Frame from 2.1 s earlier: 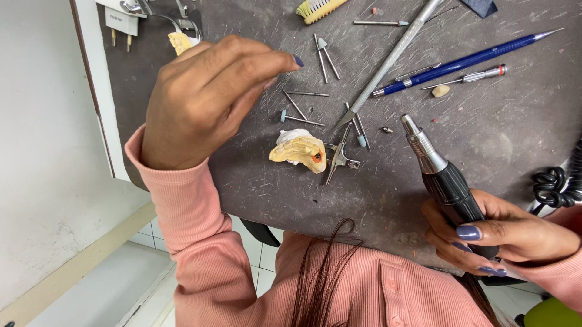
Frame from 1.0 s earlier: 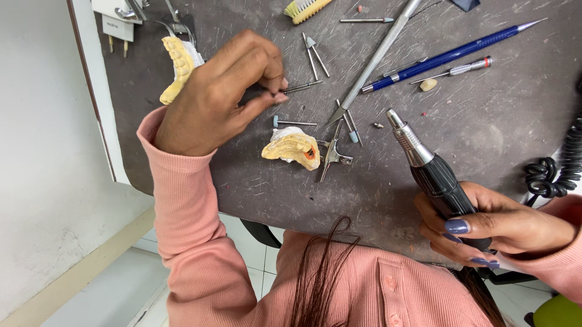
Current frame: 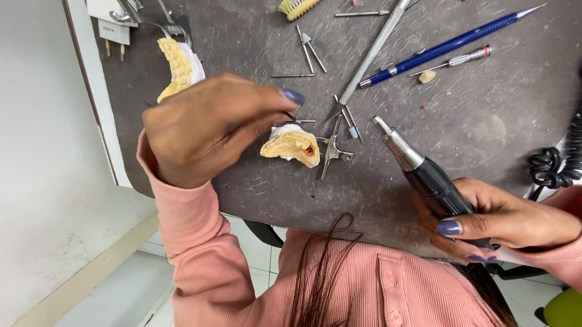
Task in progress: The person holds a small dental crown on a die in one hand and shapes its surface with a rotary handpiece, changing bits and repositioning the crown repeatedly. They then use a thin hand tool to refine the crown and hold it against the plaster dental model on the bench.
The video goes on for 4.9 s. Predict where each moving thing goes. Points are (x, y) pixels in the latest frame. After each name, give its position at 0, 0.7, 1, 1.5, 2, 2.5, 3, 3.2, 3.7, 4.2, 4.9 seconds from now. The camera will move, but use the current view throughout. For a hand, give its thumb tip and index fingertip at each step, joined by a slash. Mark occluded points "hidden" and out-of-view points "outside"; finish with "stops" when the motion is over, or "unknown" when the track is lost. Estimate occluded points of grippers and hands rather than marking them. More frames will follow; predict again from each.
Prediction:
black and silver rotary handpiece: (431, 182) (427, 198) (425, 198) (420, 202) (418, 209) (413, 204) (408, 204) (407, 203) (414, 221) (441, 235) outside
thin metal bur: (291, 116) (350, 144) (346, 155) (342, 167) (340, 174) hidden hidden hidden (307, 165) (283, 154) (435, 103)
left hand: (285, 111)/(280, 91) (315, 154)/(339, 140) (310, 155)/(333, 140) (304, 171)/(333, 164) (305, 199)/(338, 196) (307, 199)/(331, 188) (310, 193)/(327, 184) (321, 194)/(332, 178) (411, 195)/(409, 193) (437, 188)/(427, 199) (437, 124)/(495, 105)
right hand: (449, 224)/(458, 237) (452, 222)/(444, 237) (449, 222)/(433, 235) (436, 222)/(440, 243) (440, 230)/(438, 250) (434, 228)/(437, 249) (430, 224)/(433, 246) (430, 229)/(438, 245) (409, 247)/(414, 215) (392, 254)/(386, 221) outside

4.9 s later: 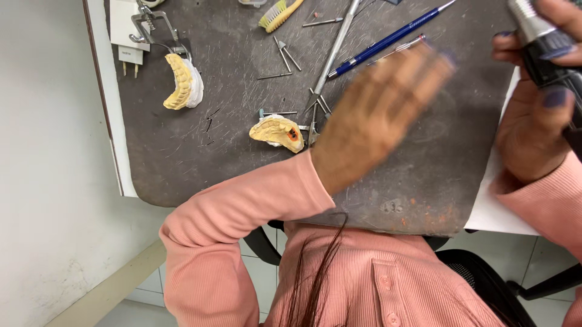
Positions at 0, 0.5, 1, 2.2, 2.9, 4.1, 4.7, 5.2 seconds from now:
black and silver rotary handpiece: (548, 55) (531, 78) (545, 64) (542, 117) (506, 126) (489, 123) (484, 121) (483, 126)
thin metal bur: (390, 79) (445, 72) (492, 6) (460, 76) (405, 104) (390, 114) stops
small ivory dental crown: hidden hidden (402, 97) hidden (370, 100) (371, 124) stops
left hand: (404, 103)/(438, 68) (373, 81)/(395, 45) (388, 111)/(394, 91) (398, 168)/(411, 160) (353, 107)/(360, 98) (353, 131)/(339, 119) (356, 131)/(336, 117) (357, 130)/(330, 125)
right hand: (524, 88)/(538, 60) (539, 81)/(528, 87) (550, 92)/(543, 55) (493, 107)/(517, 96) (440, 131)/(455, 100) (423, 132)/(439, 108) (418, 132)/(433, 109) (419, 134)/(434, 113)

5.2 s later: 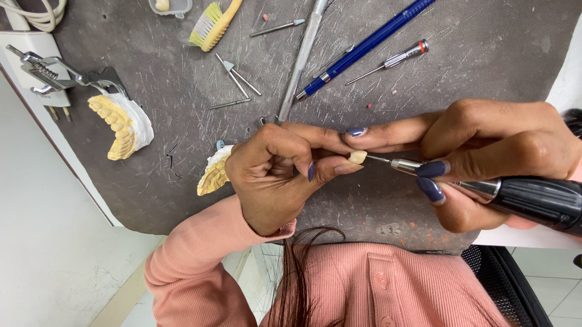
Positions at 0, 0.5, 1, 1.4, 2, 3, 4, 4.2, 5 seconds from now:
black and silver rotary handpiece: (517, 196) (518, 202) (509, 205) (506, 206) (499, 205) (499, 205) (501, 211) (503, 213) (499, 219)
thin metal bur: (377, 159) (379, 163) (375, 161) (374, 161) (370, 162) (370, 168) (367, 173) stops
small ivory dental crown: (357, 157) (357, 159) (354, 158) (353, 158) (350, 160) (350, 166) stops
left hand: (343, 163)/(307, 164) (342, 166)/(300, 169) (340, 164)/(296, 172) (339, 162)/(293, 174) (336, 164)/(289, 176) (334, 167)/(284, 178) stops
right hand: (423, 186)/(444, 167) (421, 189)/(447, 169) (416, 186)/(443, 170) (407, 187)/(432, 176) (408, 191)/(428, 177) (405, 193)/(417, 185) (408, 197)/(427, 187) (408, 197)/(431, 184) (420, 188)/(441, 189)

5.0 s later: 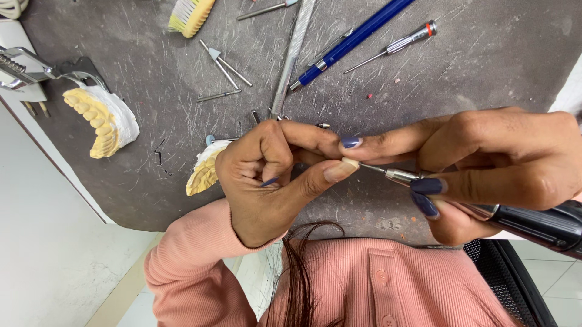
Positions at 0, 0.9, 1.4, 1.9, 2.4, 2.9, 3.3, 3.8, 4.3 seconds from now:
black and silver rotary handpiece: (515, 219) (514, 210) (526, 213) (526, 212) (511, 212) (502, 212) (505, 209) (503, 205) (502, 204)
small ivory dental crown: (350, 163) (349, 165) (344, 156) (342, 149) (347, 156) (345, 158) (346, 162) stops
left hand: (333, 163)/(277, 176) (332, 163)/(275, 175) (322, 157)/(307, 136) (332, 157)/(337, 144) (337, 162)/(337, 148) (333, 162)/(336, 154) stops
right hand: (427, 184)/(451, 186) (410, 195)/(424, 185) (421, 198)/(430, 188) (416, 207)/(426, 186) (407, 207)/(429, 185) (403, 211)/(420, 187) (399, 208)/(417, 184) (401, 209)/(412, 180) (402, 209)/(414, 180)

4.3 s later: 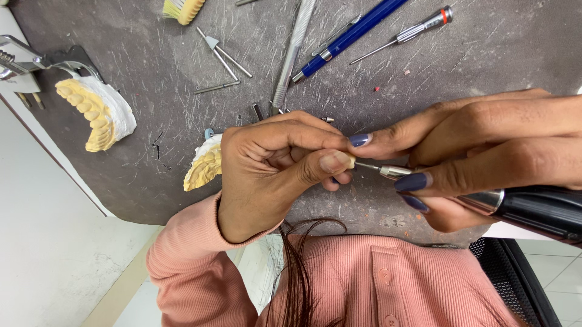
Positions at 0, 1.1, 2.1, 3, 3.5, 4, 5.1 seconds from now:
black and silver rotary handpiece: (518, 206) (513, 216) (511, 219) (512, 221) (515, 212) (519, 215) (510, 219)
right hand: (409, 209)/(423, 179) (410, 216)/(424, 183) (412, 219)/(423, 192) (405, 221)/(423, 193) (408, 209)/(423, 184) (407, 209)/(424, 183) (399, 218)/(419, 188)

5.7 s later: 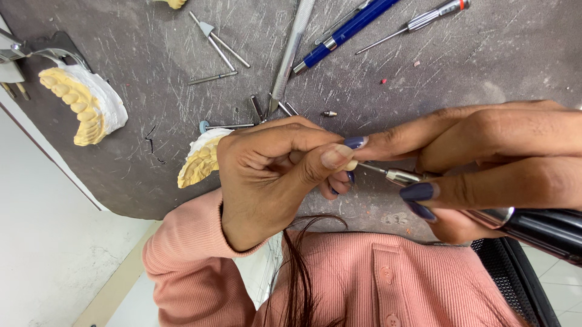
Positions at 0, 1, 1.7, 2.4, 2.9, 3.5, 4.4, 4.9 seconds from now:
black and silver rotary handpiece: (527, 223) (557, 216) (529, 233) (524, 238) (563, 228) (528, 223) (521, 230) (561, 197)
thin metal bur: (373, 168) (411, 160) (380, 165) (381, 167) (398, 164) (372, 160) (372, 163) (419, 138)
small ivory dental crown: (351, 164) (356, 159) (355, 159) (353, 160) (353, 152) (350, 151) (352, 156) (343, 148)
left hand: (337, 150)/(345, 149) (334, 163)/(344, 148) (337, 166)/(304, 137) (335, 165)/(297, 153) (334, 160)/(297, 146) (329, 150)/(306, 122) (334, 158)/(308, 138) (332, 158)/(320, 130)
right hand: (409, 220)/(433, 191) (449, 215)/(446, 190) (410, 222)/(435, 189) (400, 217)/(423, 195) (440, 223)/(458, 191) (411, 211)/(413, 190) (409, 217)/(428, 188) (423, 190)/(436, 165)

